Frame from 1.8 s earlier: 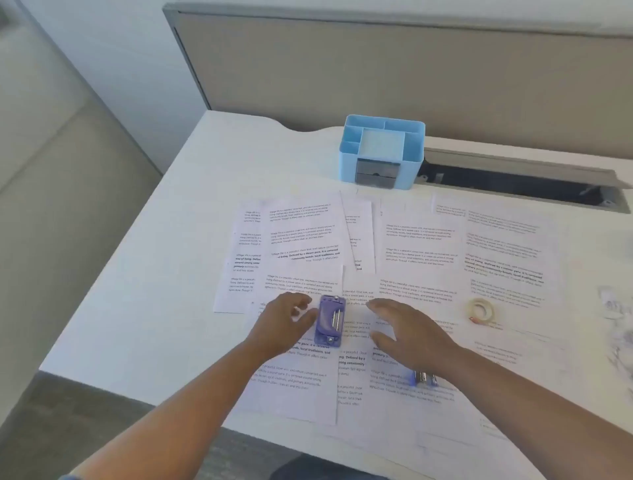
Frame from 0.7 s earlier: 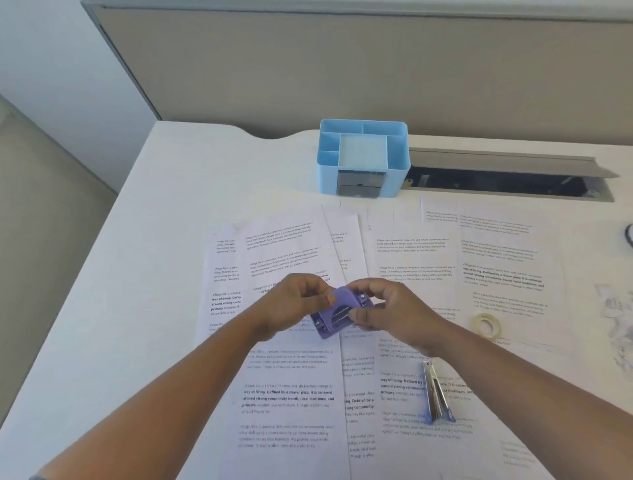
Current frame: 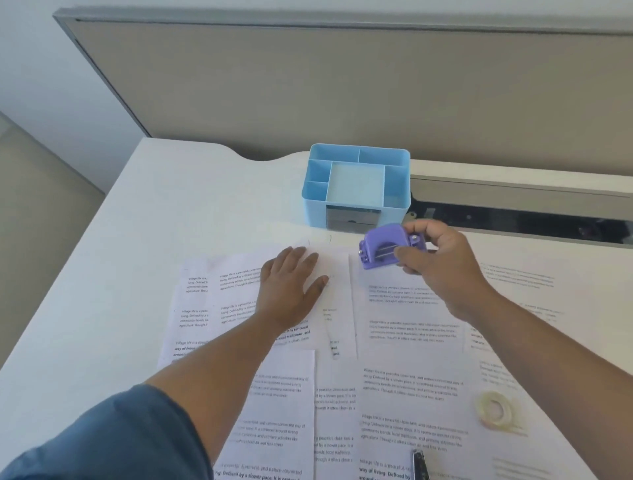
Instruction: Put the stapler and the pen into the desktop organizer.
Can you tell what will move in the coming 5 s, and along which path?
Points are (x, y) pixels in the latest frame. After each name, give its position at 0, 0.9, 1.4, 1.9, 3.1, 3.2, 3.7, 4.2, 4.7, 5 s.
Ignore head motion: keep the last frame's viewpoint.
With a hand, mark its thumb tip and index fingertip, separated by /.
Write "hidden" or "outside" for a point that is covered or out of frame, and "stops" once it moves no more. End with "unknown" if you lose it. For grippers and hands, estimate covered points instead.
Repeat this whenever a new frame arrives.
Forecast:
purple hole punch: (389, 246) (400, 178) (392, 185) (395, 187) stops
small metal stapler with purple tips: (420, 468) (420, 468) (420, 468) (420, 468) (420, 468) (420, 468) outside (384, 303) (343, 164) (324, 159)
right hand: (398, 252)/(398, 232) (401, 180)/(403, 177) (392, 187)/(395, 186) (397, 189)/(399, 177) (407, 448)/(424, 440) (408, 454)/(421, 442) (419, 448)/(412, 446) (389, 292)/(390, 292) (349, 155)/(346, 153) (335, 151)/(325, 151)

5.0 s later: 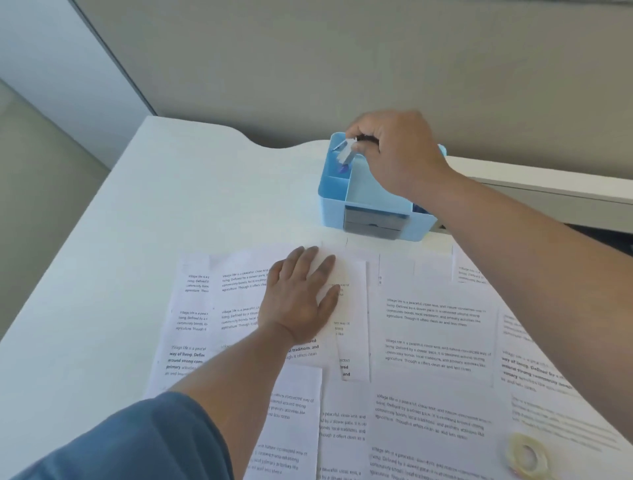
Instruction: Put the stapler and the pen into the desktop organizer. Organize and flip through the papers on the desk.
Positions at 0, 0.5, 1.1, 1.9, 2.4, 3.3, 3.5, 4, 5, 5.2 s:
small metal stapler with purple tips: (348, 151) (340, 168) stops
roll of clear tape: (528, 457) (528, 457) (528, 457) (528, 457) (490, 386) (428, 267) (409, 205) (382, 176) (382, 183) (380, 185)
right hand: (363, 143)/(350, 142) (358, 158)/(341, 161) (373, 176)/(348, 168) (436, 340)/(425, 328) (511, 475)/(508, 427) (414, 271)/(419, 239) (396, 210)/(407, 176) (373, 186)/(382, 151) (392, 185)/(391, 171) (390, 231)/(388, 215)

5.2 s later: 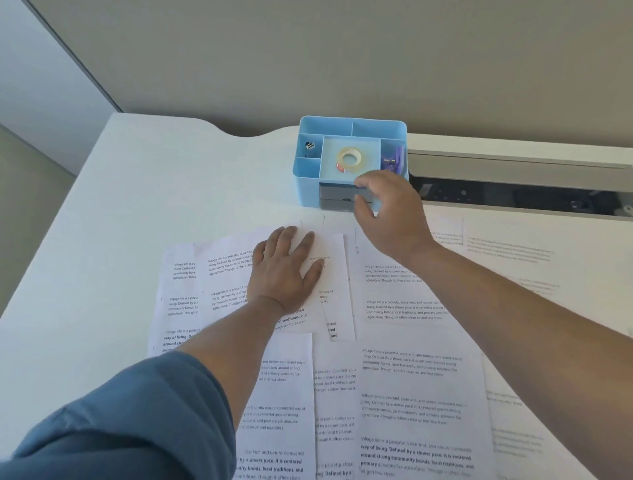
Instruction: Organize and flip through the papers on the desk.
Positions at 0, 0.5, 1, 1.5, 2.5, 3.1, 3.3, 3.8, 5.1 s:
printed paper with punched holes: (274, 431) (274, 431) (274, 431) (274, 431) (274, 433) (273, 411) (277, 414) (324, 397) (343, 330)
printed paper sheet: (242, 302) (242, 302) (242, 302) (242, 302) (242, 302) (242, 302) (242, 302) (242, 302) (239, 326)
left hand: (316, 261)/(306, 234) (323, 270)/(315, 246) (271, 431)/(263, 377) (224, 468)/(187, 412) (195, 444)/(186, 435) (196, 442)/(199, 426) (202, 442)/(206, 431) (254, 462)/(244, 442) (246, 331)/(197, 326)
right hand: (360, 199)/(357, 186) (402, 323)/(396, 286) (397, 474)/(380, 409) (303, 453)/(316, 406) (304, 443)/(292, 430) (301, 443)/(301, 419) (305, 456)/(302, 436) (371, 423)/(362, 409) (383, 341)/(376, 333)

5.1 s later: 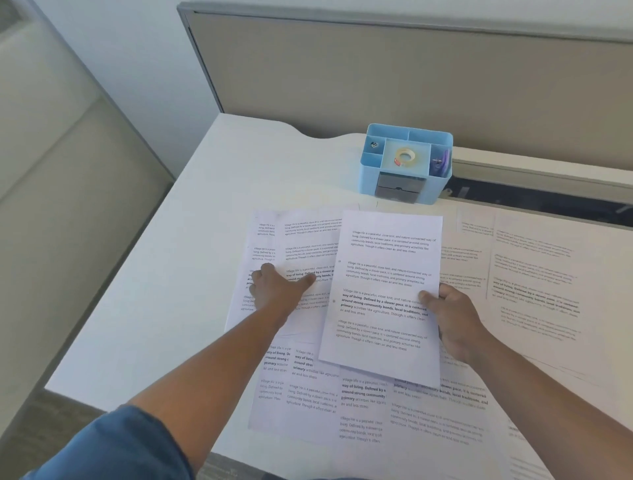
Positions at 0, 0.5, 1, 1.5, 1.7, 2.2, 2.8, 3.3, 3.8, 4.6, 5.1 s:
printed paper with punched holes: (385, 295) (386, 289) (389, 291) (393, 301) (394, 303) (400, 310) (418, 311) (449, 319) (463, 344) (484, 369) (484, 355)
printed paper sheet: (310, 269) (314, 265) (313, 267) (305, 280) (305, 281) (312, 277) (316, 274) (363, 323) (384, 334) (425, 354) (433, 354)
left hand: (312, 276)/(274, 270) (306, 279)/(274, 272) (291, 273)/(280, 272) (273, 274)/(274, 288) (278, 279)/(268, 274) (288, 266)/(287, 261) (288, 248)/(290, 227) (310, 300)/(307, 277) (325, 308)/(326, 291) (341, 323)/(341, 297) (353, 317)/(358, 309)
right hand: (421, 295)/(415, 289) (421, 287)/(417, 282) (426, 290)/(421, 284) (430, 302)/(425, 296) (431, 303)/(425, 298) (441, 311)/(435, 305) (457, 311)/(451, 304) (459, 316)/(449, 307) (457, 311)/(441, 303) (462, 295)/(443, 284) (443, 326)/(436, 287)

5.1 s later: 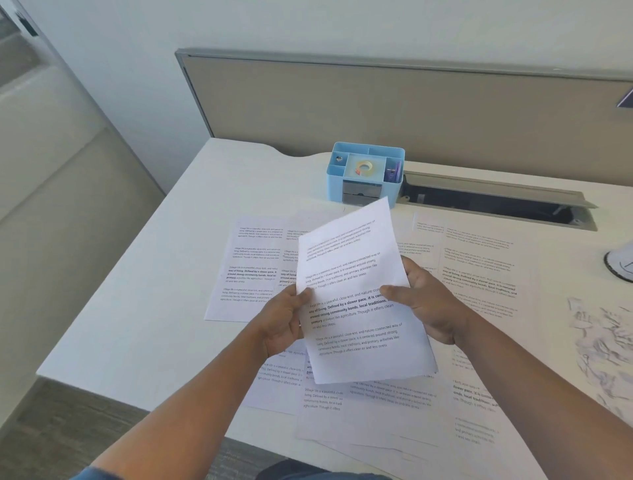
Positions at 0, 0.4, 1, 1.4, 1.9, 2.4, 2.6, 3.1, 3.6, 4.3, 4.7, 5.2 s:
printed paper with punched holes: (417, 316) (418, 308) (418, 297) (405, 265) (364, 286) (359, 290) (356, 287) (355, 293) (370, 289) (366, 295) (349, 269) (382, 264)
printed paper sheet: (358, 297) (356, 296) (324, 289) (309, 286) (296, 300) hidden hidden hidden hidden hidden hidden hidden
left hand: (312, 294)/(319, 289) (309, 294)/(317, 286) (284, 280)/(293, 274) (276, 275)/(285, 269) (305, 282)/(315, 272) (311, 270)/(324, 274) (317, 277)/(321, 273) (318, 278)/(323, 273) (340, 286)/(341, 272) (317, 281)/(317, 267) (304, 272)/(303, 260) (305, 292)/(303, 278)
right hand: (380, 289)/(374, 259) (384, 272)/(367, 268) (430, 267)/(420, 267) (444, 250)/(436, 246) (399, 268)/(397, 275) (392, 276)/(391, 276) (393, 277)/(391, 277) (393, 294)/(400, 259) (413, 290)/(417, 247) (421, 292)/(414, 274) (399, 317)/(390, 297) (432, 293)/(430, 273)

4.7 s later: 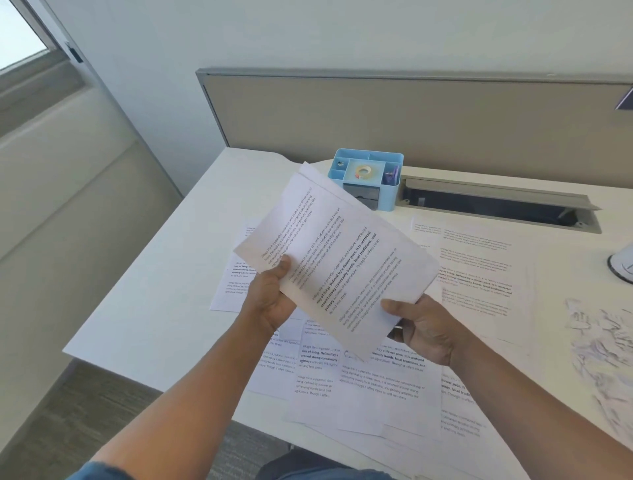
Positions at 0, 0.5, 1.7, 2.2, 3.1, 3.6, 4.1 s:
printed paper with punched holes: (337, 259) (369, 256) (367, 288) (361, 285) (339, 270) (406, 310) (462, 309)
left hand: (296, 262)/(297, 251) (297, 281)/(295, 268) (314, 306)/(315, 293) (302, 290)/(299, 279) (304, 284)/(311, 270) (367, 300)/(378, 294) (368, 324)/(349, 310)
right hand: (381, 303)/(375, 286) (416, 284)/(414, 265) (411, 314)/(410, 295) (409, 297)/(406, 288) (378, 326)/(381, 310) (451, 334)/(441, 322) (498, 330)/(490, 314)

